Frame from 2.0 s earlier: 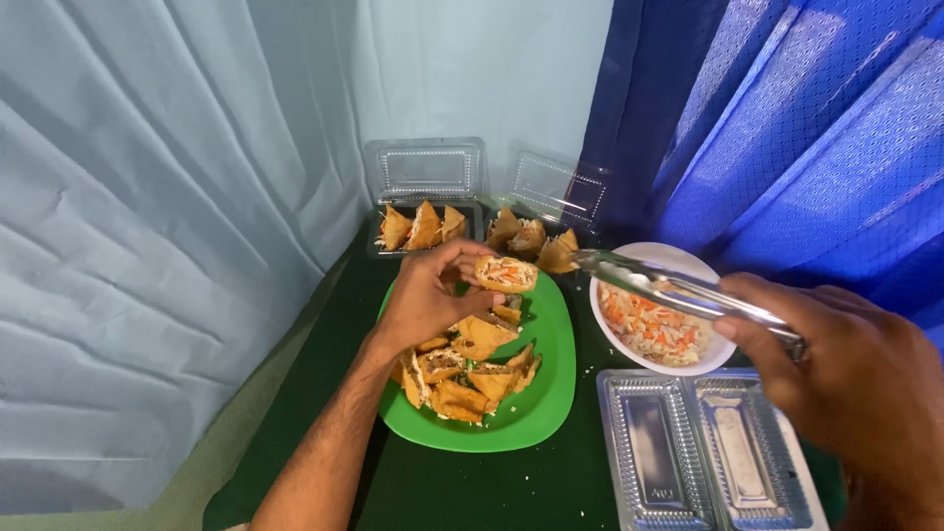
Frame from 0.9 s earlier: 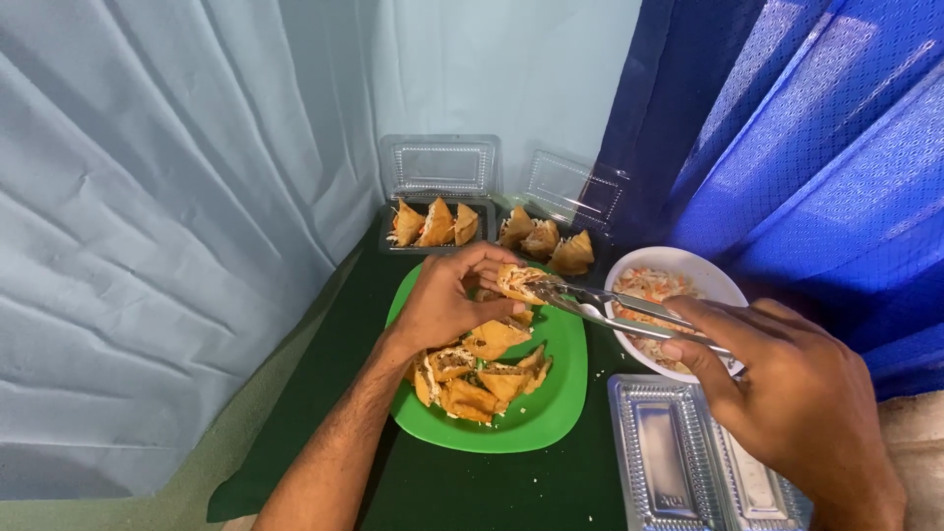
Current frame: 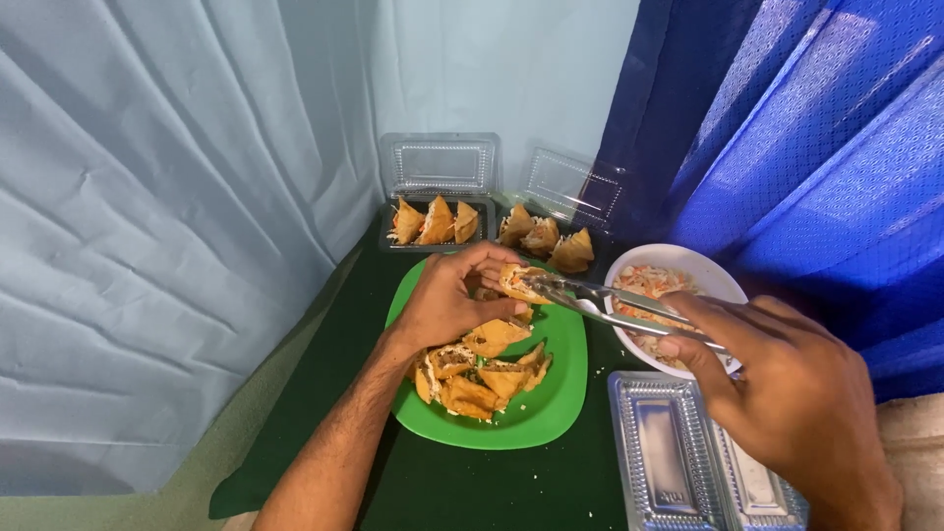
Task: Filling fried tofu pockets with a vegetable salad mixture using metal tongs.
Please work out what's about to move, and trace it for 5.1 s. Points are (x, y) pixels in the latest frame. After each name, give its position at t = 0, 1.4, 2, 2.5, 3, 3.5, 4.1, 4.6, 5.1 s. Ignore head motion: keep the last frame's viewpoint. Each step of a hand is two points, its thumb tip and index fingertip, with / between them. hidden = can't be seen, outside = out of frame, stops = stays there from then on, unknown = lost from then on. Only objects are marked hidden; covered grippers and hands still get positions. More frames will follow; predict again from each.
metal tongs: (628, 310) (645, 306) (628, 304) (661, 294) (728, 315) (724, 302) (626, 298) (641, 290) (620, 305)
stuffed fried tofu pocket: (527, 283) (527, 280) (526, 282) (526, 277) (519, 264) (521, 271) (516, 275) (522, 271) (523, 276)
left hand: (526, 312)/(519, 266) (524, 308)/(519, 264) (525, 310)/(519, 264) (522, 304)/(518, 261) (513, 291)/(507, 248) (516, 299)/(511, 257) stops
right hand: (673, 347)/(669, 296) (700, 344)/(693, 291) (686, 345)/(681, 294) (713, 334)/(714, 281) (765, 337)/(771, 301) (770, 327)/(773, 293) (669, 339)/(674, 289) (688, 332)/(691, 280) (672, 342)/(668, 297)

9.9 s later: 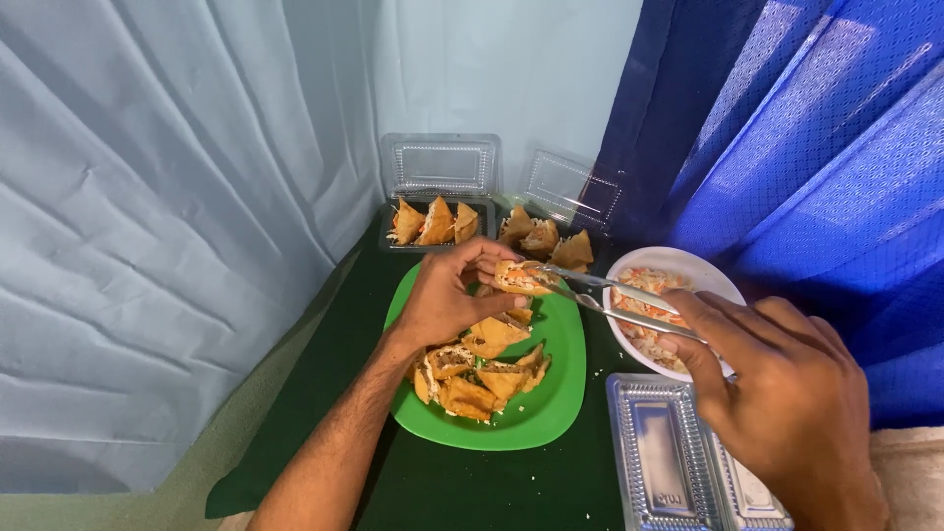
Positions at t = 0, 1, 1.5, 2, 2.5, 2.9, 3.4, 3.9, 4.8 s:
metal tongs: (631, 304) (721, 324) (728, 317) (701, 320) (716, 317) (703, 314) (688, 314) (726, 324) (703, 306)
right hand: (682, 339)/(673, 295) (768, 356)/(769, 316) (778, 341)/(765, 312) (740, 357)/(736, 315) (750, 352)/(760, 319) (745, 351)/(741, 315) (736, 348)/(729, 309) (766, 346)/(763, 325) (749, 339)/(748, 304)

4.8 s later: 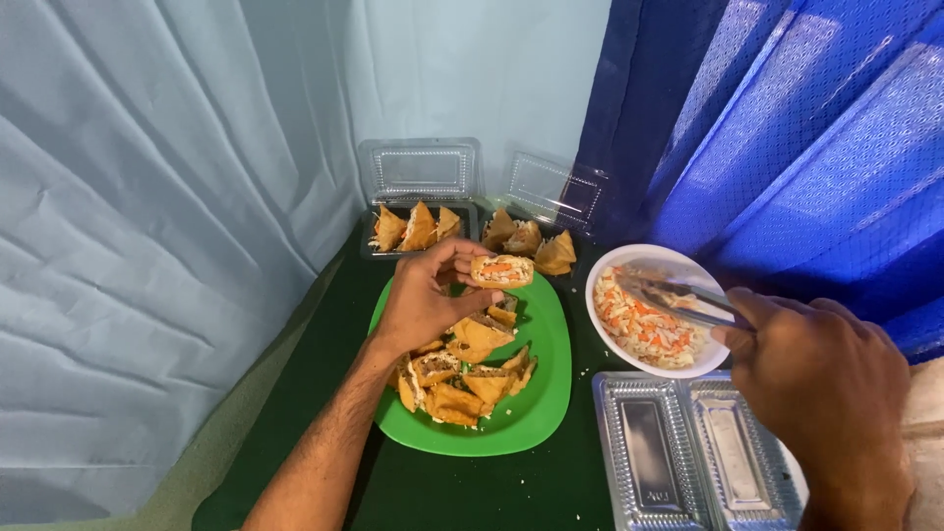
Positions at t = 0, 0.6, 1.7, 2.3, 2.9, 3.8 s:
metal tongs: (684, 301) (692, 307) (690, 308) (700, 303) (697, 310) (713, 302)
right hand: (730, 333)/(727, 298) (739, 333)/(735, 304) (737, 334)/(736, 295) (744, 331)/(741, 289) (739, 334)/(733, 303) (755, 327)/(757, 288)

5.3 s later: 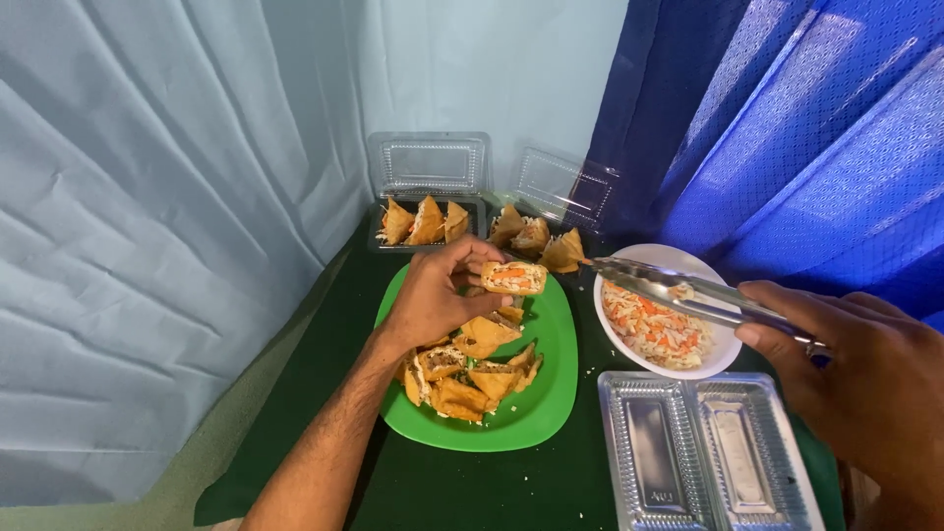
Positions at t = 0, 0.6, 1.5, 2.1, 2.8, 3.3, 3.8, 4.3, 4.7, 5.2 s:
metal tongs: (699, 298) (629, 310) (627, 313) (639, 314) (653, 308) (637, 310) (646, 306) (641, 307) (622, 311) (624, 312)
right hand: (747, 326)/(749, 285) (678, 349)/(666, 292) (680, 347)/(666, 294) (706, 350)/(687, 298) (698, 341)/(697, 290) (697, 345)/(681, 294) (707, 339)/(709, 297) (700, 340)/(691, 291) (671, 349)/(666, 303) (676, 350)/(671, 302)

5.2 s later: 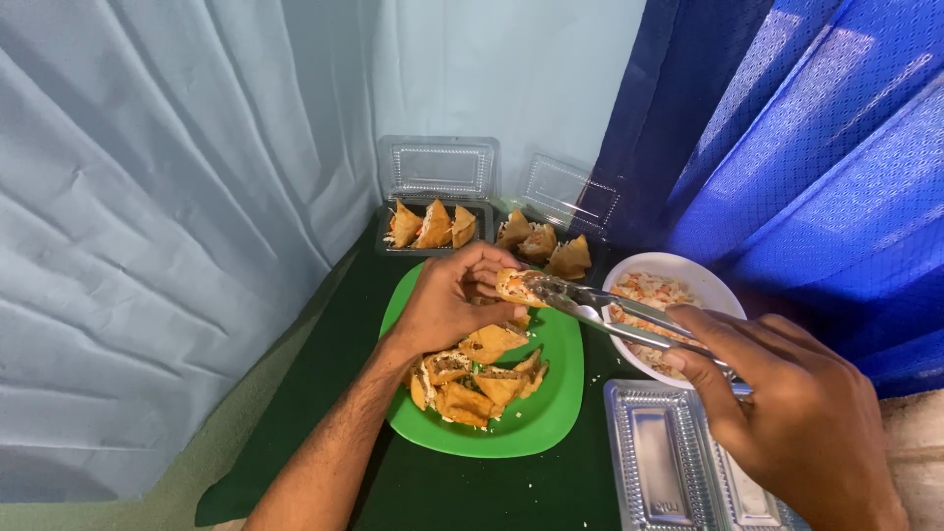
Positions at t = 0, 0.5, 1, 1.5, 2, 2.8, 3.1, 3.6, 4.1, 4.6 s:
metal tongs: (631, 320) (627, 318) (624, 316) (637, 316) (631, 320) (637, 312) (622, 315) (638, 315) (659, 312) (713, 302)
left hand: (524, 316)/(516, 272) (523, 315)/(515, 270) (522, 313)/(514, 270) (521, 309)/(511, 266) (523, 311)/(514, 269) (523, 311)/(514, 270) (523, 312)/(515, 270) (521, 308)/(512, 266) (520, 307)/(512, 266) (514, 297)/(504, 260)
right hand: (683, 359)/(679, 310) (678, 355)/(671, 308) (675, 358)/(669, 307) (692, 356)/(684, 304) (678, 357)/(675, 310) (692, 348)/(687, 302) (671, 352)/(665, 308) (693, 346)/(688, 305) (708, 348)/(705, 303) (752, 333)/(767, 294)

